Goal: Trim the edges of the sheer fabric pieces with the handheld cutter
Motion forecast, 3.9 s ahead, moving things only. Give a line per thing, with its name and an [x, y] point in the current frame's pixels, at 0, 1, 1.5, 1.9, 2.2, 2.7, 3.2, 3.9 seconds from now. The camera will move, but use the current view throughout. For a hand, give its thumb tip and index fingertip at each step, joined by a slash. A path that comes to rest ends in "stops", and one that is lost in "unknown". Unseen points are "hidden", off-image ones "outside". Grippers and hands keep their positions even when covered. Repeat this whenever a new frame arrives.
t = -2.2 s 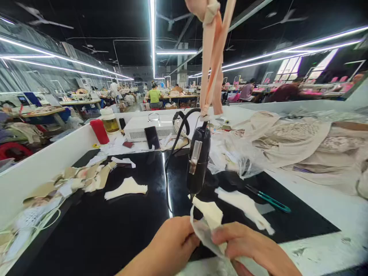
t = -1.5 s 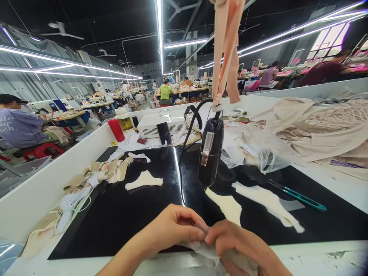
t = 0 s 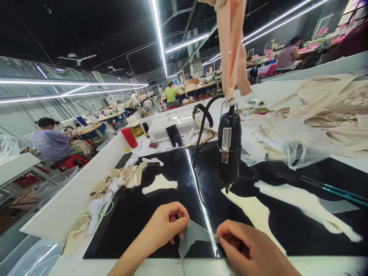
sheer translucent fabric piece: [194, 236] [203, 228] [200, 223] stops
sheer translucent fabric piece: [302, 202] [302, 202] [302, 202] [302, 202] [271, 190] [273, 190] [276, 191] [337, 171]
left hand: [190, 221]/[187, 223] [191, 223]/[199, 224] [191, 219]/[197, 215] stops
right hand: [221, 239]/[223, 250] [242, 232]/[236, 236] [280, 191]/[277, 194] [282, 192]/[281, 198] [280, 192]/[284, 196] [279, 192]/[282, 193] [280, 186]/[285, 191] [348, 158]/[339, 162]

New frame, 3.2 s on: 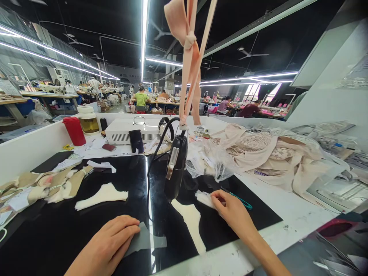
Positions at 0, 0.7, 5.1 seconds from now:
sheer translucent fabric piece: [207, 199] [236, 184] [133, 234]
left hand: [132, 239]/[140, 230] [133, 237]/[141, 229] [131, 238]/[133, 239]
right hand: [209, 195]/[212, 198] [241, 176]/[237, 179] [157, 238]/[148, 237]

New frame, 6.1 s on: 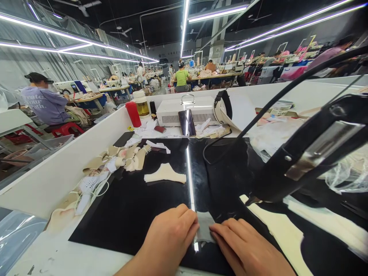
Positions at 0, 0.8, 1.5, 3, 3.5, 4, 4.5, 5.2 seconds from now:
sheer translucent fabric piece: [204, 228] [207, 220] [207, 220] [220, 239] stops
sheer translucent fabric piece: [204, 226] [207, 219] [207, 220] [220, 239] stops
black handheld electric cutter: [311, 152] [311, 152] [311, 152] [311, 152] [270, 172] [264, 172] [265, 171] [249, 171]
left hand: [193, 222]/[193, 230] [214, 238]/[212, 233] [213, 237]/[212, 231] [229, 261]/[214, 240] stops

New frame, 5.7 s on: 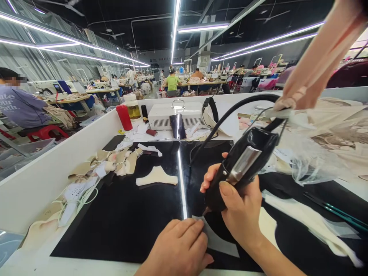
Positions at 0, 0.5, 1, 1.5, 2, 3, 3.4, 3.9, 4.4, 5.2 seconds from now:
sheer translucent fabric piece: [210, 235] [212, 238] [211, 234] [209, 228] [209, 225] [204, 222] [200, 223] [202, 223] [201, 221] [184, 241]
sheer translucent fabric piece: [210, 235] [212, 238] [211, 234] [209, 228] [209, 225] [204, 222] [200, 223] [202, 223] [201, 221] [184, 241]
black handheld electric cutter: [241, 167] [244, 170] [322, 200] [306, 198] [303, 201] [299, 201] [297, 196] [289, 197] [297, 203] [235, 186]
left hand: [217, 255]/[206, 237] [215, 255]/[207, 235] [217, 260]/[210, 238] [231, 272]/[224, 244] [237, 275]/[228, 243] [242, 274]/[230, 245] [232, 270]/[229, 247] [235, 269]/[232, 247] [234, 270]/[231, 246] [174, 247]/[180, 237]
right hand: [214, 177]/[223, 163] [223, 180]/[230, 163] [287, 222]/[279, 189] [280, 220]/[274, 196] [285, 221]/[277, 197] [281, 218]/[273, 199] [272, 215]/[271, 197] [271, 214]/[271, 199] [273, 218]/[270, 197] [205, 213]/[209, 185]

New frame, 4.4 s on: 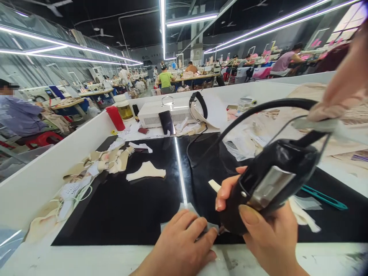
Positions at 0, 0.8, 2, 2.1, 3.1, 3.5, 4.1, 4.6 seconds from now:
sheer translucent fabric piece: [191, 211] [175, 229] [178, 236] [178, 236] [180, 239] [182, 239] [176, 241] [189, 225]
sheer translucent fabric piece: [191, 211] [175, 229] [178, 236] [178, 236] [180, 239] [182, 239] [176, 241] [189, 225]
black handheld electric cutter: [268, 186] [202, 179] [200, 182] [200, 182] [201, 182] [199, 183] [201, 186] [216, 162]
left hand: [219, 250]/[217, 230] [167, 236]/[171, 226] [170, 253]/[176, 242] [171, 255]/[177, 243] [172, 256]/[178, 241] [173, 256]/[179, 242] [169, 251]/[174, 235] [169, 225]/[176, 216]
right hand: [238, 199]/[239, 182] [178, 200]/[185, 176] [175, 207]/[182, 179] [174, 208]/[183, 180] [174, 208]/[182, 194] [175, 204]/[183, 195] [171, 212]/[179, 201] [185, 187]/[197, 165]

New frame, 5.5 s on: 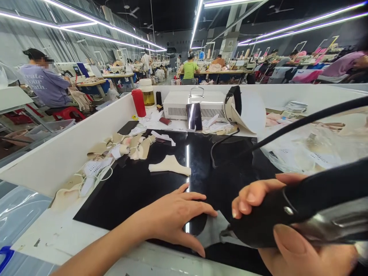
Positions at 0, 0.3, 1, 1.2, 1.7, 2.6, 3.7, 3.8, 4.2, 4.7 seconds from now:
sheer translucent fabric piece: [216, 230] [218, 231] [216, 230] [217, 231] [214, 235] [211, 219] [202, 210] stops
sheer translucent fabric piece: [216, 230] [218, 231] [216, 230] [217, 231] [214, 235] [211, 219] [202, 210] stops
black handheld electric cutter: [311, 213] [313, 216] [286, 186] [287, 185] [290, 205] [309, 199] [292, 175] [295, 175] [279, 171] [272, 171]
left hand: [208, 254]/[220, 216] [210, 256]/[223, 217] [217, 273]/[224, 214] [216, 273]/[224, 215] [213, 269]/[224, 215] [198, 228]/[201, 225] [211, 243]/[211, 201] [208, 235]/[208, 200] [208, 239]/[213, 203] [210, 243]/[214, 204]
right hand: [276, 216]/[281, 183] [296, 220]/[296, 183] [253, 192]/[264, 165] [250, 188]/[262, 165] [255, 209]/[263, 178] [280, 198]/[293, 169] [241, 181]/[260, 164] [242, 180]/[261, 165] [237, 175]/[255, 165] [232, 175]/[250, 170]

